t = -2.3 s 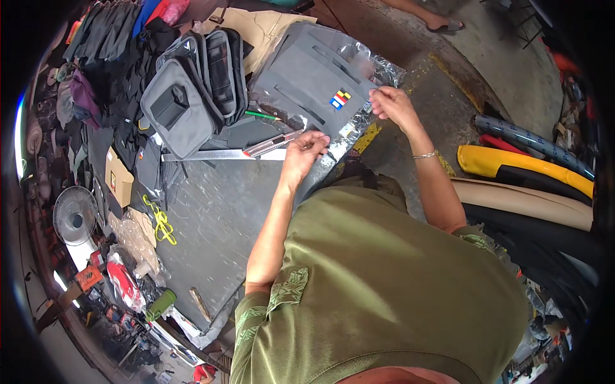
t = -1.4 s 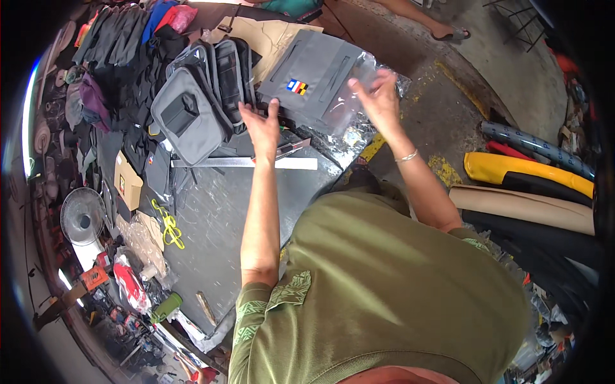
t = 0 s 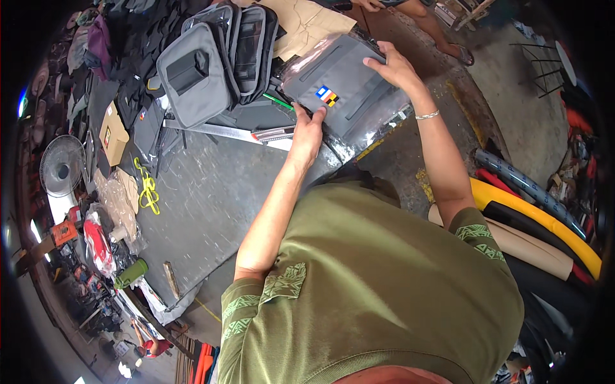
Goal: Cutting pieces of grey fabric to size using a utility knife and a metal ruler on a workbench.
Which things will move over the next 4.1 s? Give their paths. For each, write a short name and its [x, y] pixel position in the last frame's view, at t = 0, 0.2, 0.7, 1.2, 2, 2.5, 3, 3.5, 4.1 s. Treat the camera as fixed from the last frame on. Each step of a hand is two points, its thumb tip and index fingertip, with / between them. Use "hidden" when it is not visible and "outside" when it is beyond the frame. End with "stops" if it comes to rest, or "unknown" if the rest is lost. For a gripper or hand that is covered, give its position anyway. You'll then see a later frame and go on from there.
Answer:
grey fabric panel with flag patch and clear film: [147, 130] [147, 130] [147, 130] [147, 130] [147, 130] [147, 130] [150, 127] [118, 138] [208, 209]
long metal ruler: [229, 132] [229, 132] [229, 132] [229, 132] [229, 132] [229, 132] [233, 116] [228, 128] [244, 159]
utility knife: [274, 133] [274, 133] [274, 133] [274, 133] [288, 124] [300, 142] [307, 131] [298, 145] [309, 204]
left hand: [325, 108]/[304, 101] [326, 108]/[295, 101] [311, 113]/[289, 99] [252, 158]/[249, 149] [211, 201]/[211, 195] [166, 157]/[165, 151] [165, 131]/[163, 125] [126, 143]/[128, 140] [218, 203]/[214, 190]
right hand: [366, 64]/[383, 45] [366, 61]/[380, 45] [378, 58]/[390, 46] [405, 74]/[407, 68] [302, 120]/[311, 104] [314, 142]/[312, 126] [318, 139]/[327, 116] [318, 151]/[330, 140] [316, 204]/[334, 203]

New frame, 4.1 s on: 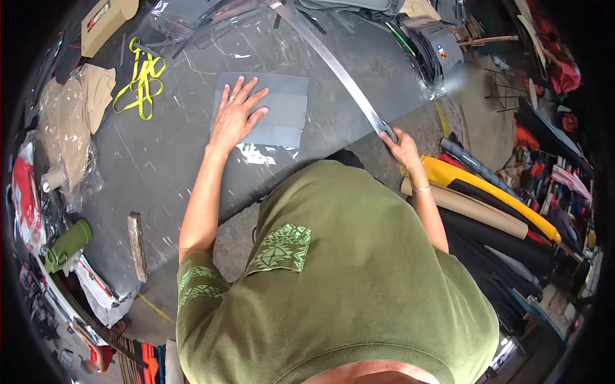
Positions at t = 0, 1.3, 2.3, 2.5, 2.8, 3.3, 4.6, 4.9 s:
grey fabric panel with flag patch and clear film: [261, 109] [300, 117] stops
long metal ruler: [336, 65] [365, 77] [327, 116] [327, 115] [327, 105] [319, 110] [303, 109] [298, 110]
utility knife: [388, 131] [411, 135] [387, 148] [389, 145] [389, 138] [389, 136] [388, 130] [384, 130]
left hand: [268, 109]/[270, 91] [340, 115]/[328, 94] [310, 85]/[297, 62] [313, 88]/[300, 63] [304, 80]/[296, 63] [317, 87]/[298, 64] [318, 96]/[296, 66] [317, 97]/[296, 65]
right hand: [384, 135]/[392, 139] [405, 129]/[407, 128] [362, 147]/[363, 149] [361, 146]/[363, 147] [360, 137]/[362, 138] [357, 137]/[360, 141] [356, 138]/[353, 141] [353, 139]/[351, 143]

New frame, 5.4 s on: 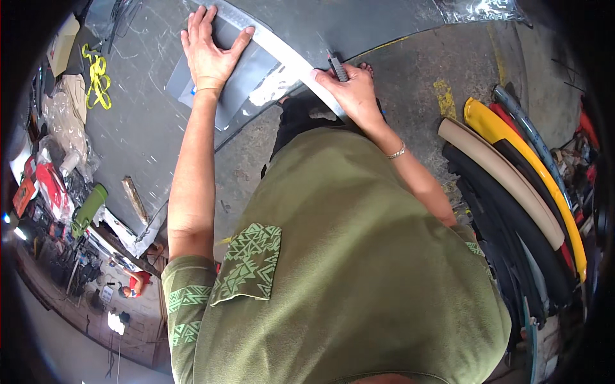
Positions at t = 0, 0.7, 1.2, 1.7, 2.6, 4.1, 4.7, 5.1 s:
long metal ruler: [276, 48] [279, 47] [273, 40] [270, 35] [284, 42] [276, 47] stops
left hand: [257, 32]/[219, 7] [257, 31]/[218, 6] [262, 32]/[220, 8] [264, 31]/[222, 7] [267, 27]/[234, 3] unknown
right hand: [317, 76]/[326, 75] [318, 69]/[333, 76] [325, 72]/[342, 82] [326, 71]/[339, 80] [327, 66]/[340, 76] [319, 79]/[327, 78] stops

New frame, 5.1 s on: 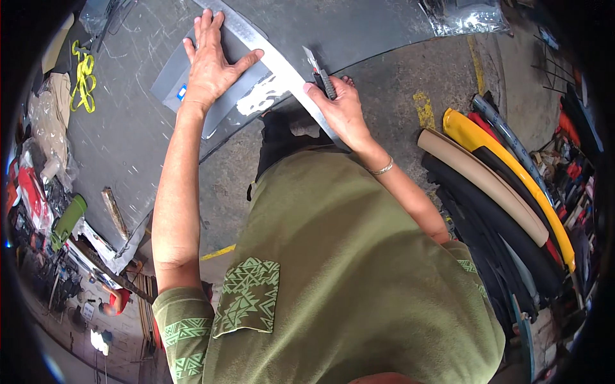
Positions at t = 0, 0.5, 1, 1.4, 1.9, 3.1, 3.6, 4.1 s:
long metal ruler: [269, 58] [271, 59] [270, 58] [268, 56] [265, 54] [267, 74] [245, 79] hidden
utility knife: [323, 79] [330, 78] [327, 77] [328, 78] [328, 80] [261, 23] [276, 38] [318, 79]
right hand: [310, 87]/[318, 89] [315, 88]/[324, 92] [315, 84]/[323, 92] [315, 86]/[325, 90] [315, 88]/[324, 89] [275, 34]/[258, 8] [295, 56]/[274, 26] [341, 106]/[325, 75]

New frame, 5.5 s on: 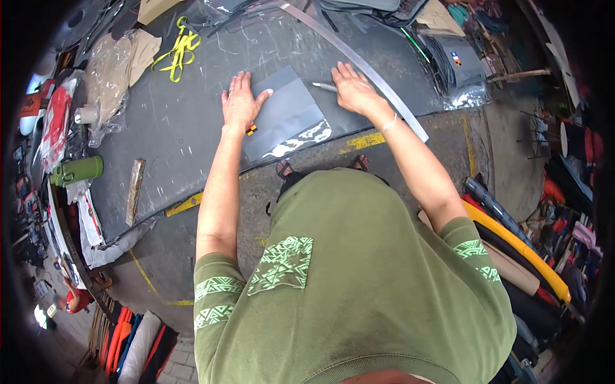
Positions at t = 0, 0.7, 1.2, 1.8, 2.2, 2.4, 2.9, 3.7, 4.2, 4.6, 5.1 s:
grey fabric panel with flag patch and clear film: [281, 113] [279, 83] [280, 84] [280, 84] [280, 84] [280, 84] [280, 84] [280, 84] [280, 84] [292, 93] [303, 105]
long metal ruler: [367, 69] [367, 69] [367, 69] [367, 69] [367, 69] [367, 69] [367, 69] [346, 56] [355, 59] [362, 65] [365, 61]
utility knife: [327, 87] [363, 120] [363, 124] [365, 122] [366, 125] [365, 124] [365, 124] [389, 117] [427, 126] [425, 136] [428, 132]
left hand: [274, 90]/[251, 72] [255, 96]/[241, 96] [265, 97]/[242, 84] [268, 104]/[246, 93] [266, 103]/[246, 92] [265, 103]/[246, 92] [236, 111]/[214, 105] [228, 139]/[205, 137] [279, 96]/[262, 82] [306, 93]/[285, 75] [314, 104]/[293, 85]
right hand: [349, 91]/[342, 71] [375, 130]/[376, 114] [379, 132]/[380, 125] [378, 131]/[380, 127] [376, 132]/[377, 120] [376, 133]/[377, 120] [376, 132]/[379, 121] [393, 121]/[391, 111] [421, 123]/[426, 118] [420, 139]/[423, 142] [417, 124]/[420, 125]

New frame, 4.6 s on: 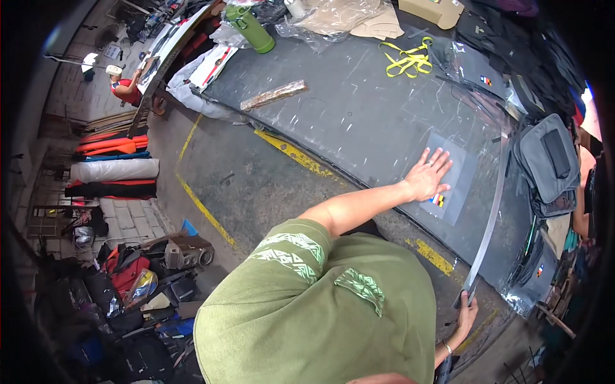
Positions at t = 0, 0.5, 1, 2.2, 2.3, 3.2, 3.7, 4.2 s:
grey fabric panel with flag patch and clear film: [446, 178] [444, 193] hidden [464, 205] stops
long metal ruler: [496, 211] [501, 212] [501, 230] [479, 238] [479, 236] stops
utility knife: [472, 294] [477, 294] [462, 282] [446, 262] [449, 257] [453, 255] stops
left hand: [451, 187]/[452, 160] [447, 200]/[450, 172] unknown
right hand: [468, 292]/[466, 296] [478, 282]/[478, 284] [460, 274]/[454, 278] [445, 257]/[439, 264] [448, 253]/[442, 259] [450, 247]/[443, 249] stops

